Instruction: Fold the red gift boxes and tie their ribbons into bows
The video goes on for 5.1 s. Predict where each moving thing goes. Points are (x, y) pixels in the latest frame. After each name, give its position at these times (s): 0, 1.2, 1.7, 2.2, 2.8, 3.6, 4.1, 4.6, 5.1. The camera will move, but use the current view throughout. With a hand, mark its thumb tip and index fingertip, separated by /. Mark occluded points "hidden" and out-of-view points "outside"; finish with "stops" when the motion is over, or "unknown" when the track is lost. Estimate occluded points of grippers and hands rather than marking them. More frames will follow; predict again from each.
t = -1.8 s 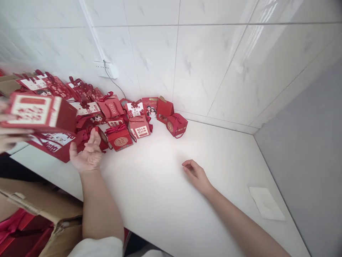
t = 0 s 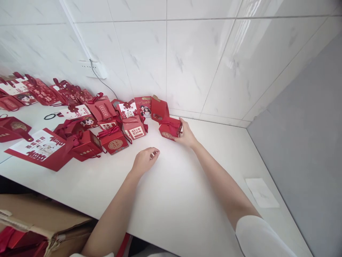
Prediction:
red ribbon gift box with round gold emblem: (170, 128) (176, 139) (175, 139) (175, 139) (171, 130) stops
small red ribbon gift box with cream label: (134, 128) (134, 128) (134, 128) (134, 128) (137, 129) (154, 145) (166, 175) (177, 167) (168, 161)
left hand: (159, 153)/(160, 154) (160, 156)/(158, 160) (161, 158)/(161, 160) (140, 148)/(142, 147) (146, 129)/(137, 116) (162, 157)/(140, 136) (159, 186)/(170, 160) (168, 168)/(168, 157) (158, 157)/(164, 149)
right hand: (173, 138)/(180, 117) (171, 140)/(181, 121) (56, 182)/(81, 154) (122, 162)/(119, 154) (178, 143)/(182, 129) (189, 137)/(189, 131) (184, 151)/(178, 147) (183, 158)/(191, 166) (181, 162)/(187, 166)

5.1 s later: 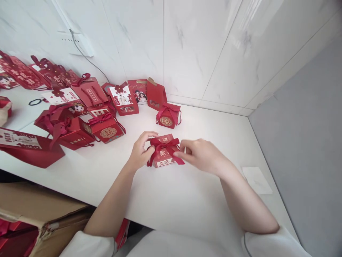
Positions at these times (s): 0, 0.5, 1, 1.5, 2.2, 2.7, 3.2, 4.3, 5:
small red ribbon gift box with cream label: (164, 151) (164, 150) (161, 152) (160, 155) (160, 157) (160, 152) (157, 160) (164, 155) (164, 158)
left hand: (152, 147)/(159, 138) (156, 144)/(155, 143) (158, 144)/(155, 153) (159, 145)/(154, 153) (156, 143)/(161, 147) (156, 141)/(161, 149) (163, 150)/(158, 156) (163, 144)/(159, 149) (163, 157)/(160, 144)
right hand: (177, 152)/(183, 156) (174, 139)/(176, 143) (173, 147)/(175, 150) (171, 146)/(170, 152) (158, 160)/(158, 146) (152, 166)/(151, 166) (165, 162)/(165, 170) (180, 157)/(189, 169) (180, 157)/(185, 156)

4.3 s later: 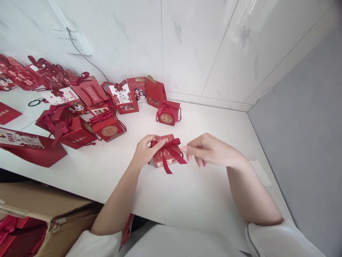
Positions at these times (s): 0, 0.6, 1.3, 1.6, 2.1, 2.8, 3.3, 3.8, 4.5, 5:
red ribbon gift box with large cream double-happiness label: hidden hidden (64, 168) (59, 168) (90, 164) (158, 156) (163, 161) stops
small red ribbon gift box with cream label: (165, 151) (165, 153) (165, 158) (163, 156) (154, 127) (156, 124) stops
left hand: (164, 140)/(160, 146) (164, 152)/(161, 140) (75, 158)/(44, 156) (92, 154)/(58, 155) (81, 154)/(67, 159) (154, 169)/(151, 142) (154, 155)/(150, 150) (167, 175)/(165, 158) (157, 158)/(161, 153) (154, 154)/(155, 154)
right hand: (181, 151)/(190, 163) (181, 152)/(186, 151) (191, 157)/(186, 140) (173, 165)/(163, 131) (164, 141)/(161, 120) (168, 146)/(164, 137) (178, 156)/(181, 161) (181, 169)/(188, 173) (174, 152)/(170, 150) (166, 151)/(166, 156)

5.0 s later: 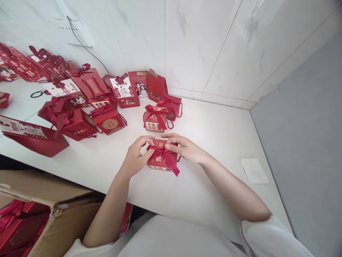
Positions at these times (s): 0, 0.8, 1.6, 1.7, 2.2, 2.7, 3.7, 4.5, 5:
red ribbon gift box with large cream double-happiness label: (162, 155) (169, 155) (171, 152) (171, 152) (174, 152) (173, 152) (174, 153) (174, 148) (174, 149)
left hand: (153, 148)/(153, 148) (158, 145)/(154, 155) (157, 142)/(155, 150) (158, 142)/(155, 150) (165, 145)/(165, 141) (162, 140)/(163, 152) (174, 149)/(156, 153) (174, 147)/(157, 150) (175, 147)/(158, 149)
right hand: (165, 145)/(164, 150) (168, 157)/(169, 146) (182, 170)/(176, 170) (183, 170)/(176, 170) (194, 142)/(190, 138) (179, 142)/(180, 150) (180, 142)/(184, 152) (163, 169)/(161, 164) (165, 172)/(163, 175)

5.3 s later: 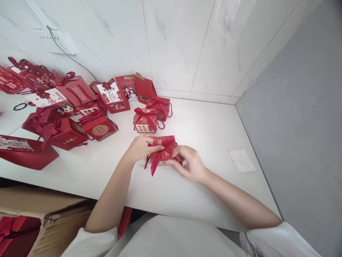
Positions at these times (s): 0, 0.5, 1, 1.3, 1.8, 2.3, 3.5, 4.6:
left hand: (165, 146)/(147, 150) (164, 147)/(146, 147) (163, 145)/(148, 148) (164, 145)/(149, 151) (165, 148)/(151, 150) (162, 140)/(164, 148) (166, 154)/(164, 153) (169, 150)/(151, 155)
right hand: (168, 164)/(170, 160) (177, 156)/(181, 163) (180, 150)/(183, 158) (161, 164)/(161, 155) (154, 168)/(152, 169) (173, 127)/(171, 136) (171, 147)/(173, 155) (173, 146)/(180, 153)

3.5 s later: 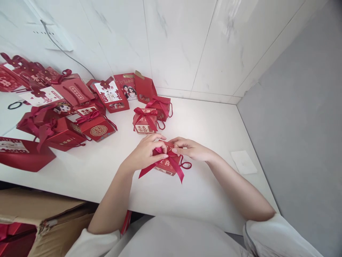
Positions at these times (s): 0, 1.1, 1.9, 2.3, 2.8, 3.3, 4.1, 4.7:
red ribbon gift box with large cream double-happiness label: (168, 159) (169, 157) (169, 157) (169, 156) (169, 156) (172, 152) (175, 155) (188, 110)
left hand: (167, 156)/(165, 155) (170, 153)/(151, 157) (163, 143)/(158, 158) (164, 147)/(155, 158) (162, 144)/(158, 155) (172, 144)/(166, 133) unknown
right hand: (172, 149)/(174, 157) (174, 148)/(182, 155) (178, 147)/(179, 155) (178, 147)/(179, 156) (179, 146)/(178, 154) (173, 128)/(176, 143) (196, 143)/(182, 135) (186, 129)/(202, 101)

